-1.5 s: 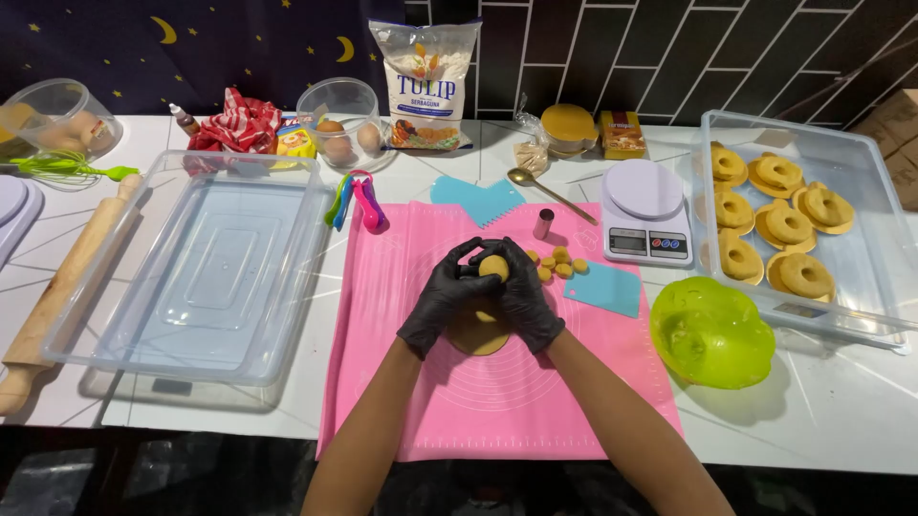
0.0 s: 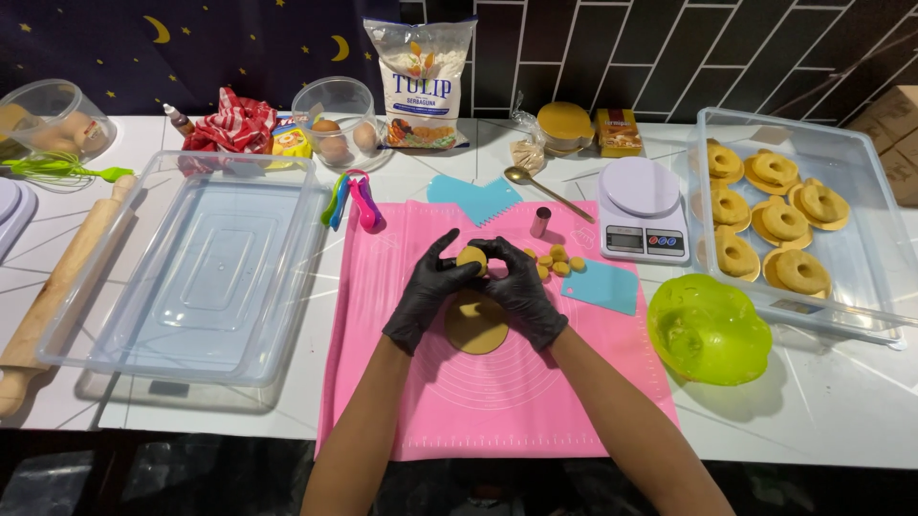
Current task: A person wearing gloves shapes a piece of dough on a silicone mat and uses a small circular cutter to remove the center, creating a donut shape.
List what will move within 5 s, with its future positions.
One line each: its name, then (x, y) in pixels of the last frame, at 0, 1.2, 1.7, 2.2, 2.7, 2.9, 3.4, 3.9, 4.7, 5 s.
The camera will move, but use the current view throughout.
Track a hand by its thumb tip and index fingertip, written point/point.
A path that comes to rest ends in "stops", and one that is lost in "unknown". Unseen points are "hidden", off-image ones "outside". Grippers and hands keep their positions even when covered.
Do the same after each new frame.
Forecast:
left hand: (478, 267)/(455, 231) (480, 266)/(456, 234) (482, 270)/(457, 233) (481, 269)/(457, 230) (480, 267)/(454, 227) (469, 262)/(455, 238) (480, 268)/(465, 235) (489, 276)/(474, 243) stops
right hand: (458, 276)/(470, 245) (457, 285)/(472, 245) (460, 278)/(470, 244) (454, 287)/(467, 246) (461, 283)/(471, 235) (486, 253)/(479, 230) (476, 251)/(482, 243) (471, 259)/(482, 248) (469, 261)/(481, 258) (482, 247)/(487, 259)

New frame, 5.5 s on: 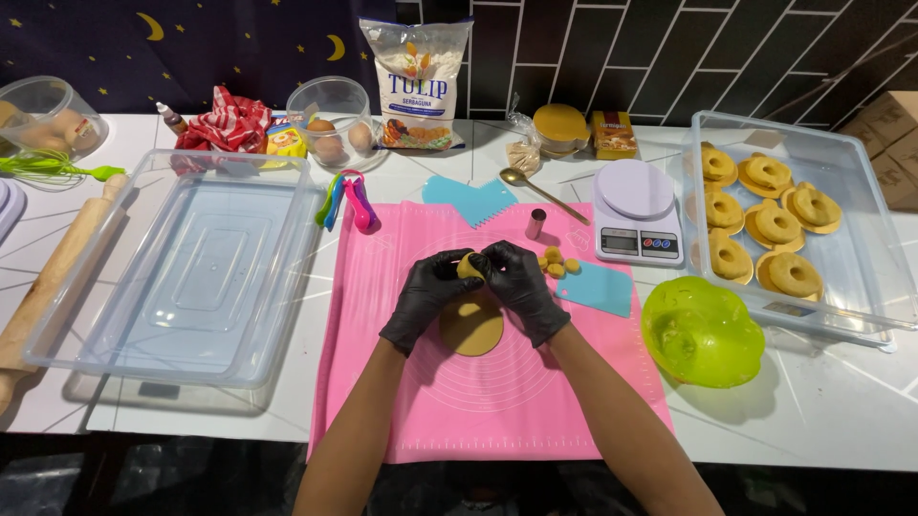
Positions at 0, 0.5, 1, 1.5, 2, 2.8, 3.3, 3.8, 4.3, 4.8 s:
left hand: (485, 283)/(473, 249) (485, 281)/(473, 249) (477, 276)/(464, 244) (485, 284)/(460, 241) (486, 282)/(473, 241) (483, 283)/(461, 240) (493, 283)/(473, 237) (491, 283)/(467, 235) (463, 256)/(457, 238) (475, 267)/(464, 242)
right hand: (471, 257)/(480, 263) (469, 261)/(482, 260) (455, 303)/(464, 232) (445, 296)/(452, 243) (451, 291)/(459, 238) (448, 291)/(462, 238) (456, 285)/(459, 245) (457, 279)/(461, 254) (482, 246)/(472, 242) (480, 251)/(490, 279)

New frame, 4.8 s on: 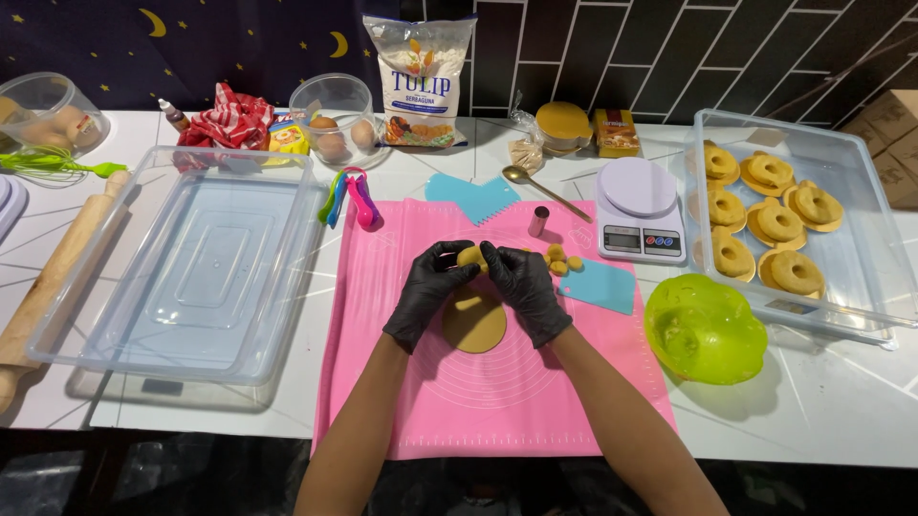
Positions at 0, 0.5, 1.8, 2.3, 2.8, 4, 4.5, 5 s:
right hand: (483, 248)/(493, 276) (480, 250)/(492, 275) (451, 286)/(460, 233) (457, 280)/(457, 258) (465, 276)/(472, 235) (477, 251)/(480, 263) (477, 250)/(478, 261) (486, 258)/(478, 235)

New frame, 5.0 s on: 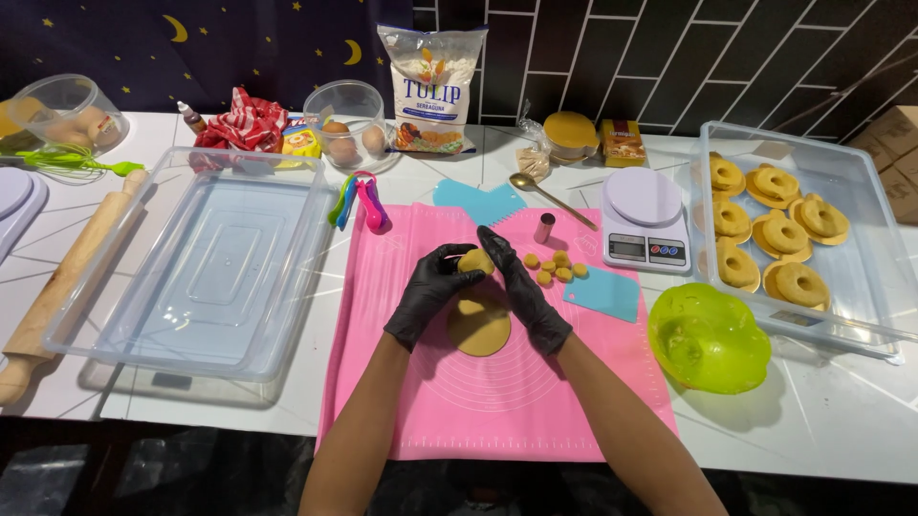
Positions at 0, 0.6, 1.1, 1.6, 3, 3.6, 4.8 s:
yellow dough ball: (476, 262) (486, 281) (487, 275) stops
left hand: (489, 274)/(474, 244) (497, 293)/(487, 253) (501, 290)/(483, 243) (492, 283)/(477, 243) (501, 284)/(481, 249) (493, 275)/(473, 246) (503, 279)/(481, 246)
right hand: (492, 262)/(485, 239) (461, 297)/(462, 275) (464, 292)/(469, 250) (463, 293)/(464, 262) (471, 294)/(469, 242) (452, 306)/(458, 259) (461, 298)/(465, 268)

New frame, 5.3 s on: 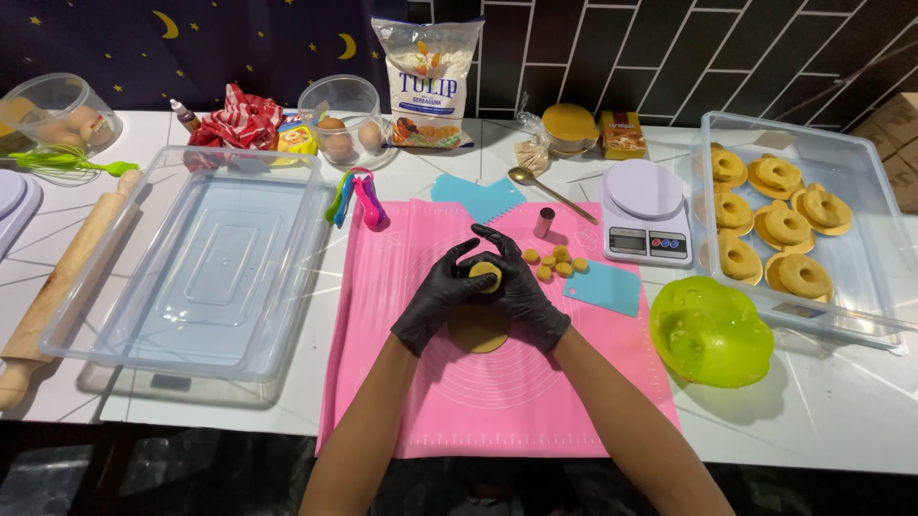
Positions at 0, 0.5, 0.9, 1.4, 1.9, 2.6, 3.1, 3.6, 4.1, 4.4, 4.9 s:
left hand: (493, 279)/(474, 244) (492, 271)/(469, 240) (489, 270)/(470, 237) (498, 275)/(480, 242) (495, 273)/(474, 241) (487, 268)/(471, 243) (486, 261)/(464, 232) (484, 264)/(460, 235) (498, 267)/(477, 236) (477, 258)/(457, 235) (478, 260)/(454, 233)
right hand: (456, 299)/(461, 264) (454, 302)/(458, 253) (457, 289)/(464, 254) (458, 292)/(467, 257) (458, 288)/(466, 253) (434, 308)/(443, 247) (454, 289)/(462, 234) (454, 292)/(460, 250) (465, 283)/(464, 250) (458, 289)/(465, 248) (457, 293)/(465, 249)

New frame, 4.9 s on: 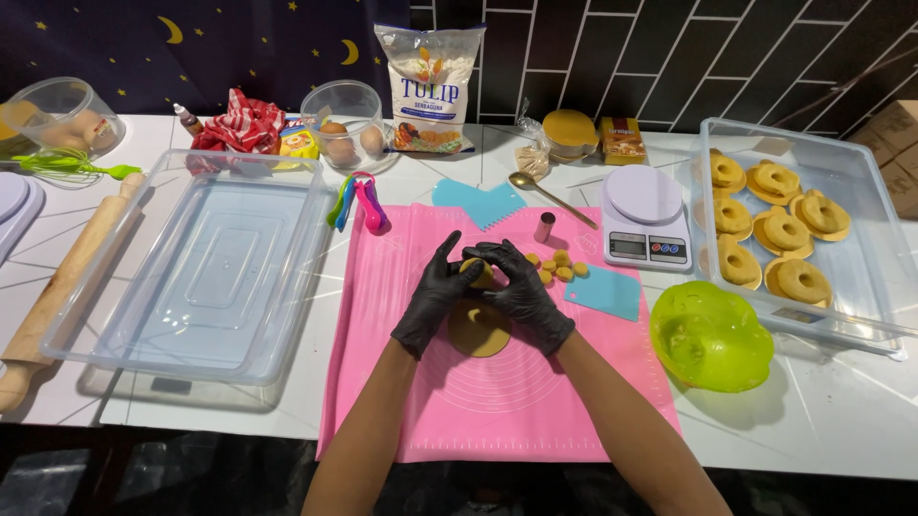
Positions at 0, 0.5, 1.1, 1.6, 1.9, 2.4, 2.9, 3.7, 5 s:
left hand: (480, 264)/(456, 237) (485, 272)/(455, 236) (480, 260)/(456, 236) (490, 268)/(463, 239) (489, 271)/(460, 239) (492, 277)/(466, 243) (490, 272)/(467, 242) (505, 284)/(477, 241) (497, 283)/(482, 243)

